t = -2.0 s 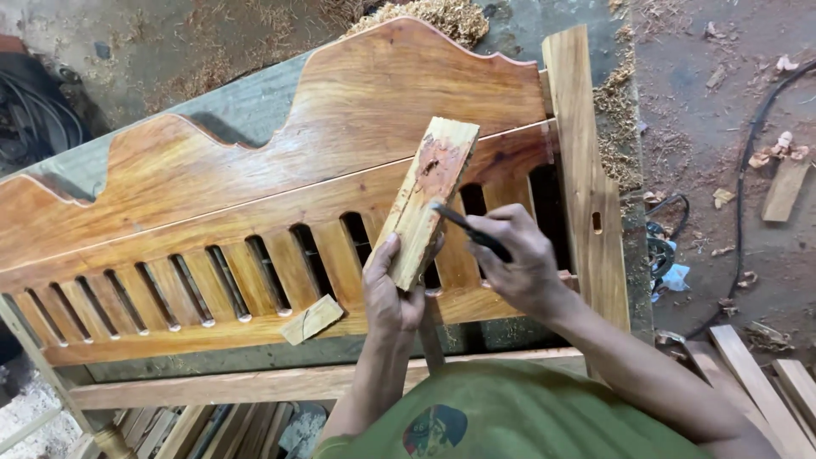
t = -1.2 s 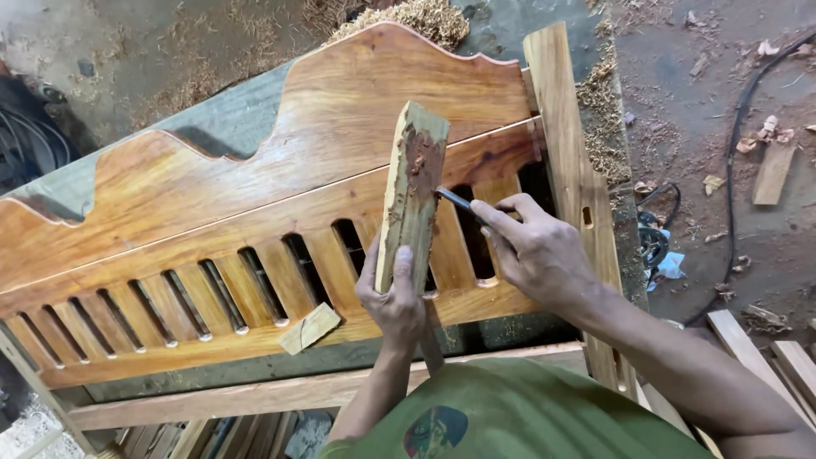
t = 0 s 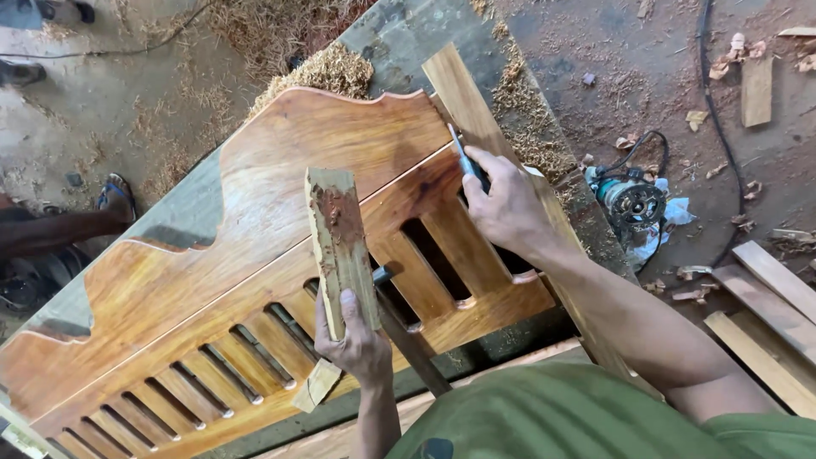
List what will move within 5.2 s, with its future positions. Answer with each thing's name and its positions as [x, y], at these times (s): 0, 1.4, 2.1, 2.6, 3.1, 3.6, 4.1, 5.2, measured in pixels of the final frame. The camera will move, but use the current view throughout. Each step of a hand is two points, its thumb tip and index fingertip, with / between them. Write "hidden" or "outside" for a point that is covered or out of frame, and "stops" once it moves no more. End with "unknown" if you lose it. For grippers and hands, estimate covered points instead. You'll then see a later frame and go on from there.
wooden board with reddish paste: [342, 251] [341, 247] [353, 226] [355, 232] [351, 235] [350, 239] [347, 242] [342, 243]
blue-handled chisel: [465, 161] [440, 124] [393, 204] [402, 232] [448, 126] [446, 139] [442, 113] [450, 128]
left hand: [349, 299]/[325, 293] [347, 294]/[325, 286] [359, 269]/[343, 255] [370, 276]/[350, 258] [361, 276]/[343, 261] [355, 280]/[338, 264] [352, 285]/[335, 268] [346, 286]/[332, 269]
right hand: [469, 174]/[467, 150] [440, 132]/[435, 114] [416, 225]/[394, 206] [417, 243]/[393, 228] [452, 144]/[445, 113] [456, 149]/[439, 130] [448, 119]/[435, 132] [457, 139]/[445, 129]

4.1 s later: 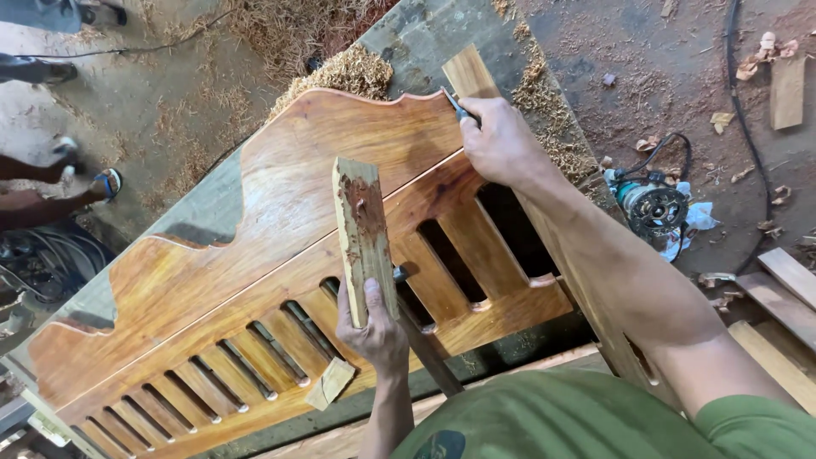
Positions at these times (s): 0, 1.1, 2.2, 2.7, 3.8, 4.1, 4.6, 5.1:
wooden board with reddish paste: [363, 240] [358, 241] [361, 243] [360, 246] [382, 292] [394, 294] [388, 279] [390, 280]
blue-handled chisel: [460, 111] [469, 126] [457, 121] [459, 122] [548, 255] [503, 192] [458, 208] [490, 171]
left hand: [369, 282]/[351, 266] [362, 284]/[348, 267] [367, 287]/[343, 271] [367, 279]/[346, 267] [379, 362]/[377, 336] [401, 352]/[379, 332] [388, 345]/[380, 323] [392, 338]/[380, 324]
right hand: [467, 117]/[453, 130] [476, 137]/[463, 127] [456, 148]/[458, 116] [462, 143]/[458, 113] [555, 270]/[545, 242] [505, 208]/[505, 173] [461, 226]/[454, 189] [487, 207]/[493, 171]

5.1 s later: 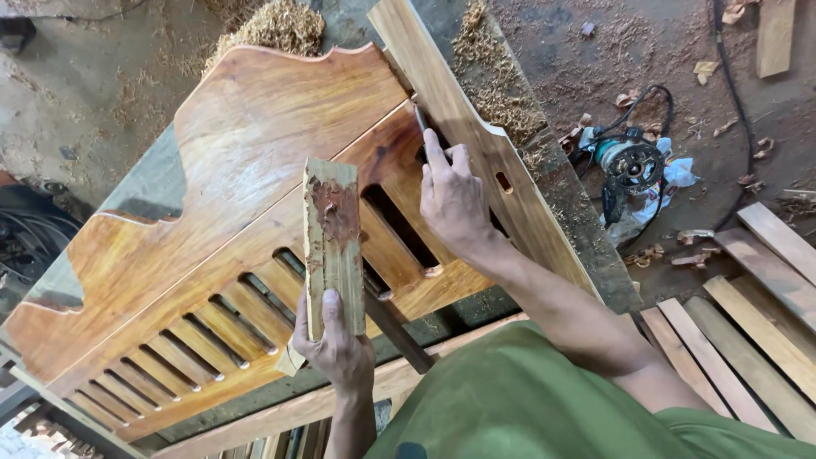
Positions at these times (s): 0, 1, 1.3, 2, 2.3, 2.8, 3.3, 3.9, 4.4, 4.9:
wooden board with reddish paste: [333, 249] [329, 249] [339, 286] [411, 399] [428, 411] [420, 426] [395, 447] outside outside outside
blue-handled chisel: [426, 131] [451, 194] [428, 285] [547, 335] [551, 312] [548, 304] [520, 358] outside outside outside
left hand: [339, 306]/[320, 293] [323, 293]/[305, 283] [348, 332]/[326, 314] [414, 441]/[399, 420] [434, 454]/[410, 433] outside/[412, 442] outside outside outside outside
right hand: [425, 170]/[429, 131] [459, 218]/[445, 185] [441, 304]/[416, 282] [555, 357]/[544, 322] [559, 331]/[553, 300] [554, 324]/[547, 293] [528, 383]/[513, 356] outside outside outside

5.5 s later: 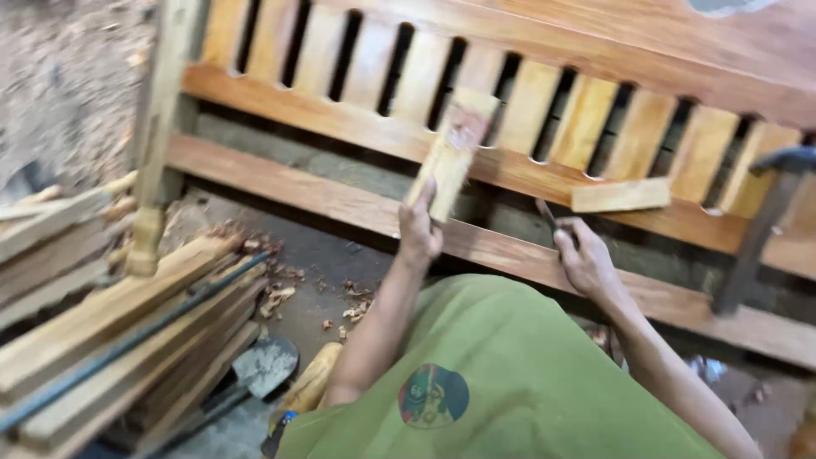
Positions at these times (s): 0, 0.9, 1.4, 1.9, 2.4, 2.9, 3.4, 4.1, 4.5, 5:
wooden board with reddish paste: [451, 154] [479, 98] [472, 115] stops
blue-handled chisel: [553, 223] [492, 148] [500, 157] stops
claw hammer with wooden handle: [757, 229] [757, 229] [757, 229] [546, 207] [296, 180] [156, 141] [144, 138] [146, 123] [142, 140] [133, 135]
wooden bedpost with turned foot: [166, 89] [166, 89] [166, 89] [166, 89] [166, 89] [174, 65] [180, 68] [184, 55] [191, 70] [192, 73]
left hand: [433, 179]/[437, 176] [461, 119]/[462, 141] [399, 160]/[384, 166] [272, 231]/[256, 232] [189, 184]/[126, 155] [168, 165]/[138, 148] [168, 170]/[135, 146] stops
right hand: [555, 237]/[553, 227] [494, 156]/[495, 140] [639, 204]/[650, 228] unknown

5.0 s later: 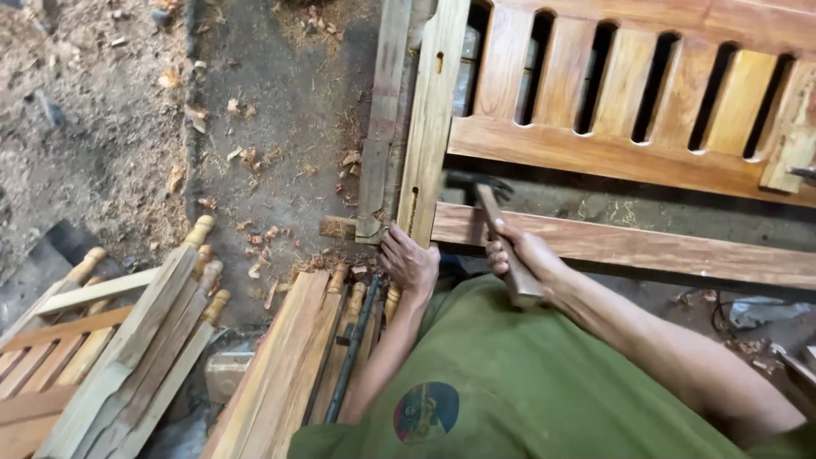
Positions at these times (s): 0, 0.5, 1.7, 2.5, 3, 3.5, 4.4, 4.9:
claw hammer with wooden handle: [501, 233] [486, 221] [628, 46] outside outside outside [619, 244] [766, 263]
wooden bedpost with turned foot: [430, 121] [430, 108] [436, 92] [436, 92] [436, 92] [436, 92] [429, 104] [440, 108]
left hand: [428, 243]/[393, 221] [426, 244]/[391, 221] [528, 55]/[506, 58] [505, 68]/[494, 75] [504, 65]/[494, 74] [516, 61]/[495, 66] [399, 229]/[370, 220] [650, 194]/[638, 177]
right hand: [488, 220]/[489, 234] [472, 220]/[477, 232] [616, 76]/[600, 71] outside outside outside [620, 259]/[605, 264] [767, 308]/[780, 297]

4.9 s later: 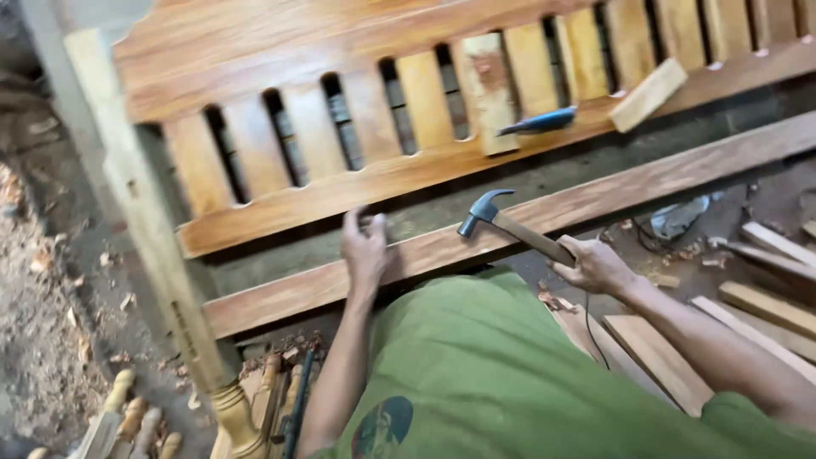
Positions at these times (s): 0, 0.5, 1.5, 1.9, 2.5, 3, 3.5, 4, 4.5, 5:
wooden board with reddish paste: [491, 93] [491, 93] [458, 132] [302, 227] [169, 293] [136, 293] [124, 298] [148, 288] [170, 285] [163, 286]
blue-handled chisel: [538, 122] [538, 122] [602, 119] [414, 208] [204, 276] [168, 255] [152, 232] [144, 205] [169, 231] [166, 210]
claw hammer with wooden handle: [522, 232] [612, 179] [618, 183] stops
left hand: [379, 220]/[367, 209] [537, 152]/[488, 132] [473, 194]/[448, 174] [300, 295]/[287, 268] [169, 331]/[176, 329] [137, 349]/[142, 331] [152, 340]/[99, 327] [175, 333]/[121, 316] [199, 327]/[147, 308] [191, 327]/[140, 309]
right hand: [552, 270]/[561, 254] [622, 216]/[632, 212] [604, 135]/[605, 115] [405, 223]/[406, 209] [184, 301]/[173, 278] [142, 285]/[134, 267] [129, 264]/[120, 244] [138, 222]/[145, 211] [159, 249]/[176, 240] [154, 222]/[174, 213]

